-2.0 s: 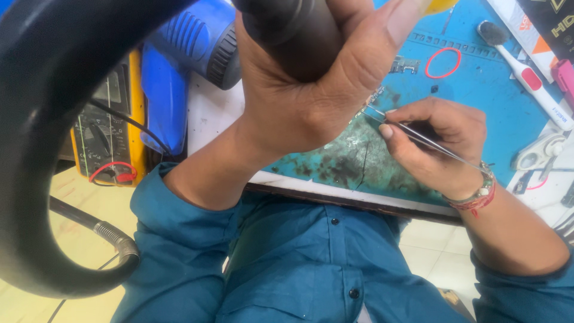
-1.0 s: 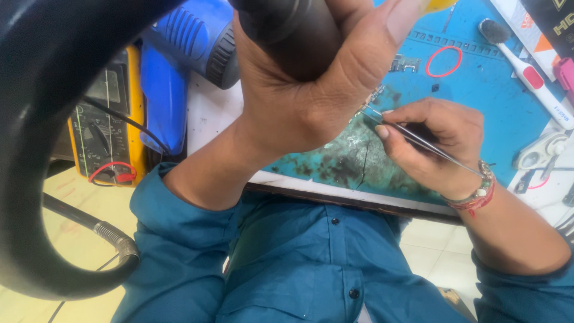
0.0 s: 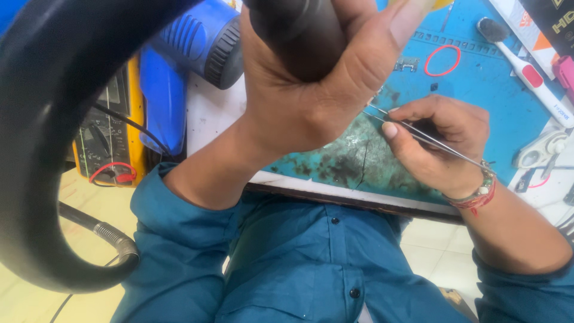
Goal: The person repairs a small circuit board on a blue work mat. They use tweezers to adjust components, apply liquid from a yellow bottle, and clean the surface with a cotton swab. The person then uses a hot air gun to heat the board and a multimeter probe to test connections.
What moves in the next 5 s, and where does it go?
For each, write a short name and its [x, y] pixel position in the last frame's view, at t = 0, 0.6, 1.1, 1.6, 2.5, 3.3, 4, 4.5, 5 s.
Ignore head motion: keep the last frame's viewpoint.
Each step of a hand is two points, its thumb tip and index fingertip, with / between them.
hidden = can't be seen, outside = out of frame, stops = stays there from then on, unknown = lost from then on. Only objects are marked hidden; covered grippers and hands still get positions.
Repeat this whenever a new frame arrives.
black and yellow hot air wand: [303, 43] [290, 36] [300, 44] [298, 42] [301, 31] stops
metal tweezers: [425, 137] [428, 134] [429, 133] [437, 131] [427, 127] stops
left hand: [395, 34]/[391, 33] [392, 19]/[396, 21] [387, 21]/[357, 62] [400, 22]/[358, 64] [393, 14]/[360, 57] [395, 15]/[361, 55] [388, 17]/[363, 47] [385, 17]/[357, 55] [385, 15]/[359, 46]
right hand: [390, 124]/[398, 117] [400, 118]/[405, 116] [401, 120]/[406, 115] [403, 116]/[407, 111] [399, 118]/[403, 111] stops

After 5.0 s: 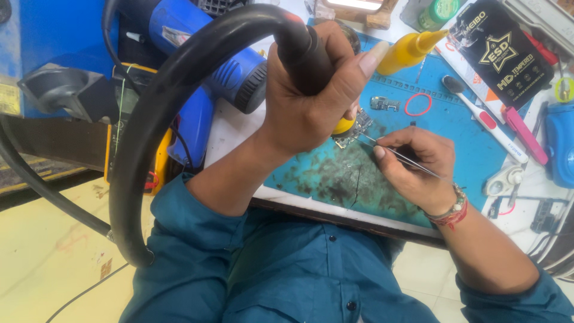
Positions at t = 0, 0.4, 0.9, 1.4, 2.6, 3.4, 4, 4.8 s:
black and yellow hot air wand: [309, 68] [309, 67] [309, 66] [309, 65] [308, 65] [306, 66] [304, 67] [10, 162]
left hand: [366, 64]/[349, 83] [368, 62]/[346, 87] [366, 60]/[347, 86] [368, 60]/[348, 86] [367, 60]/[348, 86] [365, 59]/[349, 78] [369, 61]/[348, 84] outside/[53, 189]

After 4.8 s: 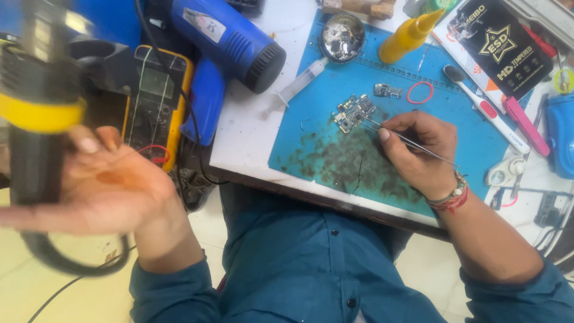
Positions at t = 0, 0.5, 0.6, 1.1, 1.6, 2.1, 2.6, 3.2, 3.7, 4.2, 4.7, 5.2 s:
black and yellow hot air wand: [39, 121] [81, 68] [83, 73] stops
metal tweezers: [411, 144] [408, 145] [406, 145] [407, 143] [410, 151] [407, 151] [418, 149] [439, 108] [427, 99] stops
larger phone circuit board: [353, 113] [353, 113] [353, 113] [353, 113] [349, 98] [349, 97] [350, 100] [350, 123] [360, 128] [355, 129] stops
green soldering iron: hidden hidden hidden hidden hidden hidden hidden hidden hidden hidden [453, 172] [415, 177]
left hand: [15, 211]/[76, 153] [54, 125]/[97, 102] [63, 131]/[108, 115] [322, 141]/[317, 128] [340, 135]/[333, 117] [340, 133]/[333, 120] [338, 133]/[328, 99] [333, 155]/[352, 98] [348, 168]/[351, 107] [347, 164]/[349, 108] [352, 150]/[345, 118] [349, 155]/[344, 128]
right hand: [385, 131]/[388, 127] [384, 135]/[386, 131] [383, 135]/[385, 131] [375, 131]/[381, 119] [374, 133]/[379, 125] [370, 134]/[377, 125] [387, 128]/[395, 122] [419, 94]/[436, 73] [508, 130]/[539, 104] [529, 116]/[544, 109] [443, 161]/[447, 157] [398, 161]/[405, 165]

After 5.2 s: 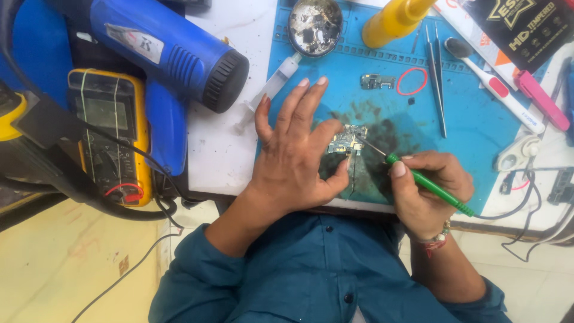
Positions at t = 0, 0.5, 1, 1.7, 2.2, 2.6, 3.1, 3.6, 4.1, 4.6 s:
right hand: [400, 160]/[409, 163] [395, 161]/[405, 164] [394, 163]/[405, 161] [392, 163]/[404, 161] [390, 163]/[400, 161] [400, 161]/[411, 158] [402, 162]/[408, 158] [394, 156]/[401, 155] stops

